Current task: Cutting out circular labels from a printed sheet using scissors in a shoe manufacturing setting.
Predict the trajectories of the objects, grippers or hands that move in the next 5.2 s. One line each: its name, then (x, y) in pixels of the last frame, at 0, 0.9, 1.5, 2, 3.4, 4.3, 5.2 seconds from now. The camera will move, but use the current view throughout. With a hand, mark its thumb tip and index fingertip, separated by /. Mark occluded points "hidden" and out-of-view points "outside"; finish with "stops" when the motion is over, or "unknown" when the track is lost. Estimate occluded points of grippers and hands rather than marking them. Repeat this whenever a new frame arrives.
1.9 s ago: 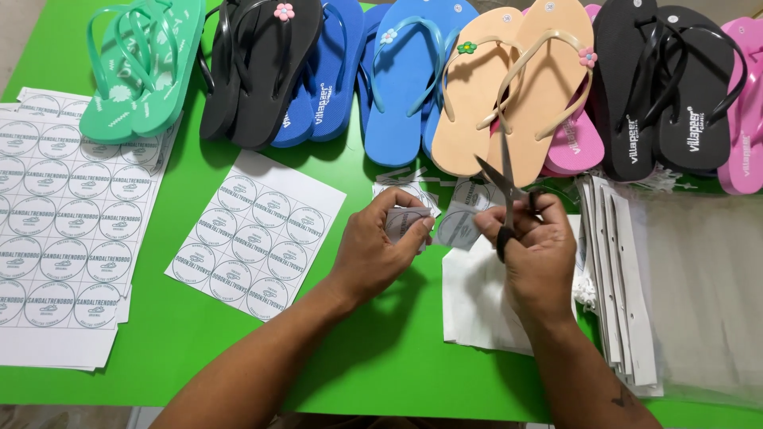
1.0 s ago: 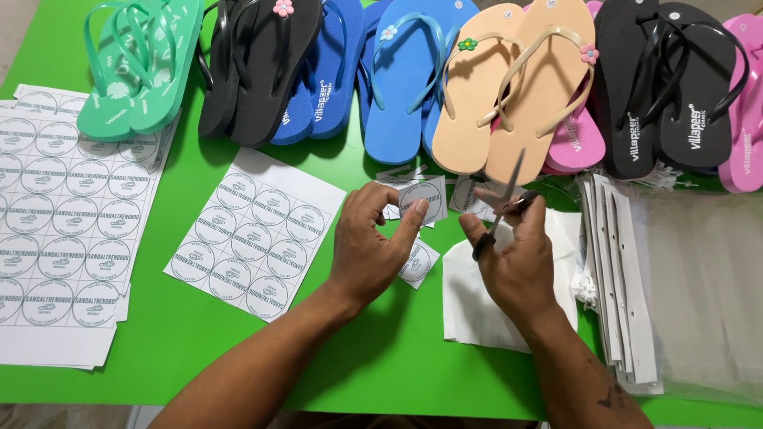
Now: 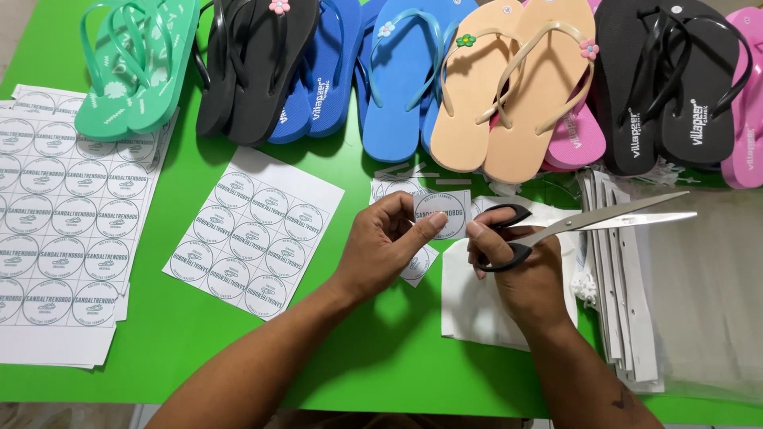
black-handled scissors: (560, 226) (443, 246) (442, 248) (442, 246) (439, 242) (432, 246) (433, 244)
small square printed label: (441, 214) (400, 183) (406, 190) (407, 190) (402, 188) (393, 198) (397, 200)
left hand: (436, 221)/(428, 226) (409, 192)/(371, 210) (415, 197)/(376, 214) (419, 192)/(404, 202) (417, 188)/(402, 200) (405, 181)/(398, 190) (411, 185)/(400, 195)
right hand: (472, 223)/(470, 228) (434, 286)/(430, 320) (429, 284)/(432, 322) (424, 274)/(448, 318) (422, 272)/(437, 318) (417, 282)/(439, 324) (421, 283)/(442, 322)

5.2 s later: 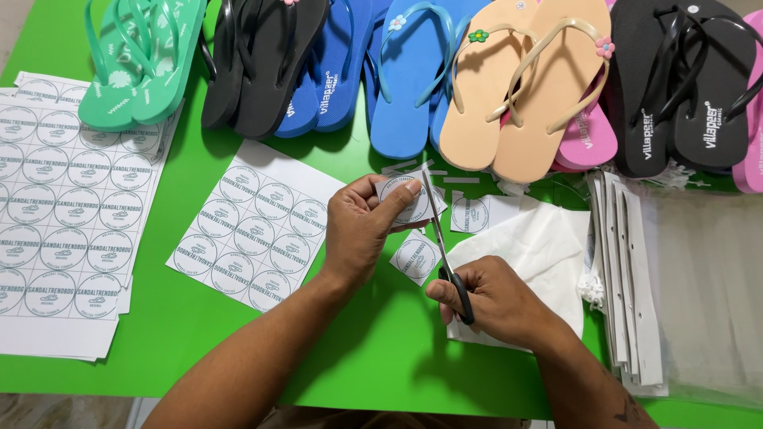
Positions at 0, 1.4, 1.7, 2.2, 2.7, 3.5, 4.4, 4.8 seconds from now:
black-handled scissors: (440, 243) (529, 214) (557, 207) (560, 201) (567, 201) (566, 200) (572, 199) (553, 191)
small square printed label: (405, 198) (431, 228) (425, 216) (421, 202) (413, 195) stops
small square printed label: (416, 257) (416, 257) (416, 257) (416, 257) (416, 257) (416, 257) (425, 266) (441, 258)
left hand: (421, 183)/(409, 192) (448, 211)/(437, 212) (444, 202)/(434, 205) (420, 196)/(420, 189) (412, 181)/(398, 165) (433, 224)/(414, 207) (422, 278)/(418, 254) (442, 271)/(449, 190)
right hand: (428, 282)/(448, 322) (452, 237)/(461, 229) (470, 224)/(480, 222) (476, 209)/(483, 205) (478, 210)/(485, 208) (482, 209)/(488, 211) (487, 207)/(492, 208) (480, 224)/(491, 211)

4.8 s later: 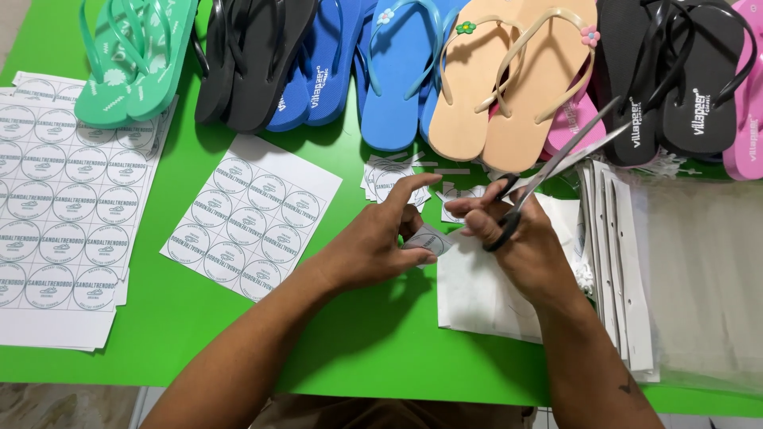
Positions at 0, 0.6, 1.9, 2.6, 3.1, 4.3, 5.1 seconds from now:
black-handled scissors: (539, 178) (525, 184) (505, 180) (445, 226) (436, 233) stops
small square printed label: (426, 243) (454, 196) (437, 208) (384, 161) (390, 170) stops
left hand: (432, 260)/(438, 179) (404, 180)/(424, 181) (438, 214)/(430, 219) (399, 160)/(399, 166) (404, 167)/(402, 174) stops
right hand: (467, 212)/(479, 200) (468, 205)/(506, 194) (459, 209)/(497, 193) (433, 252)/(431, 285) (424, 265)/(433, 294) stops

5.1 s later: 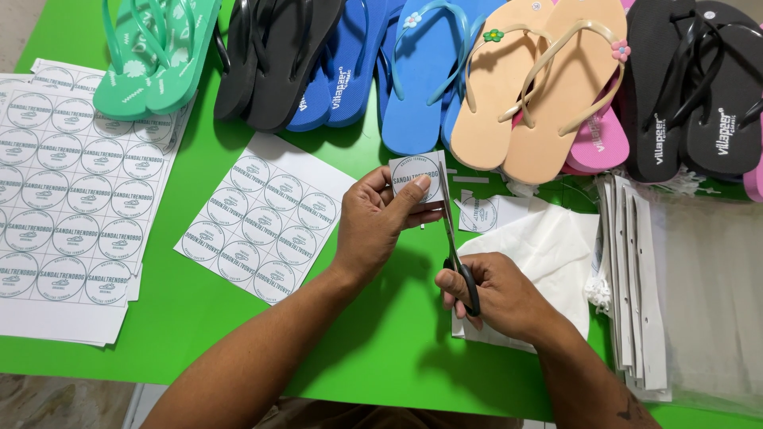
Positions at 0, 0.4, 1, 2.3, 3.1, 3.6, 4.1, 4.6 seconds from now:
black-handled scissors: (452, 238) (451, 239) (446, 237) (446, 237) (448, 236) (505, 218) (557, 227) (593, 232)
small square printed label: (417, 178) (416, 178) (410, 183) (411, 189) (416, 193) (427, 203) (444, 219) (441, 176)
left hand: (428, 175)/(421, 183) (427, 175)/(421, 181) (423, 169)/(418, 177) (426, 175)/(421, 185) (433, 179)/(428, 188) (445, 190)/(438, 196) (460, 211)/(452, 215) (430, 185)/(421, 197)
right hand: (436, 270)/(446, 304) (436, 270)/(448, 306) (431, 276)/(448, 308) (429, 274)/(448, 305) (431, 272)/(448, 305) (480, 223)/(466, 268) (465, 233)/(505, 216) (492, 211)/(530, 207)

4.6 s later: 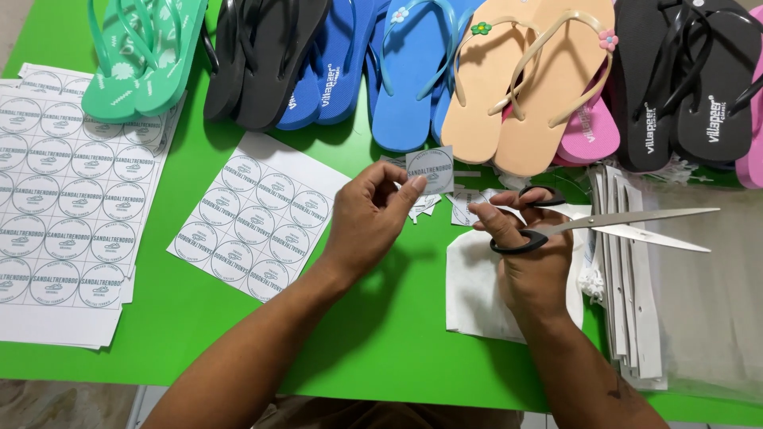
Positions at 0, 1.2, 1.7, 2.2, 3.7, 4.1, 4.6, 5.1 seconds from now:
black-handled scissors: (584, 223) (624, 209) (485, 195) (497, 190) (560, 194) (564, 200) (604, 197) (578, 200)
small square printed label: (430, 170) (406, 187) stops
sheet of nine round labels: (259, 218) (259, 218) (259, 218) (259, 218) (318, 103) (422, 162) (460, 144) (429, 155)
left hand: (420, 180)/(411, 192) (414, 204)/(413, 184) (488, 286)/(477, 198) (468, 242)/(459, 179) (309, 107)/(301, 113) (433, 177)/(426, 193) (410, 186)/(404, 178) (417, 203)/(432, 221)
right hand: (483, 204)/(521, 199) (546, 182)/(550, 186) (447, 240)/(451, 252) (453, 229)/(451, 229) (489, 203)/(490, 202) (474, 199)/(506, 182) (524, 185)/(561, 179) (497, 192)/(530, 184)

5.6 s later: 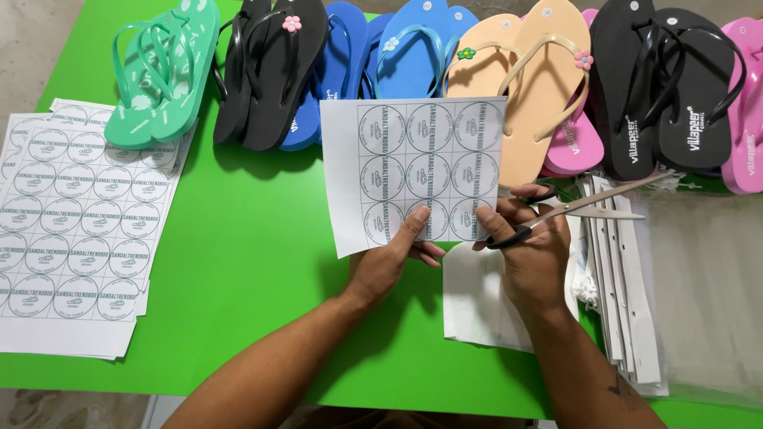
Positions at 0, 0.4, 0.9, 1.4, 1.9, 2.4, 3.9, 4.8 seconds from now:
black-handled scissors: (558, 211) (555, 198) (498, 215) (434, 244) (429, 246) (429, 244) stops
sheet of nine round labels: (412, 174) (361, 136) (334, 120) (315, 112) (348, 135) stops
left hand: (425, 215)/(436, 237) (385, 180)/(404, 200) (369, 174)/(381, 185) (360, 157)/(375, 173) (380, 174)/(379, 159) (382, 179)/(374, 154) (379, 178)/(371, 159) (380, 177)/(368, 150)
right hand: (484, 208)/(513, 194) (539, 210)/(474, 209) (445, 244)/(450, 250) (441, 289)/(432, 311) (431, 294)/(425, 306) (421, 287)/(434, 305) stops

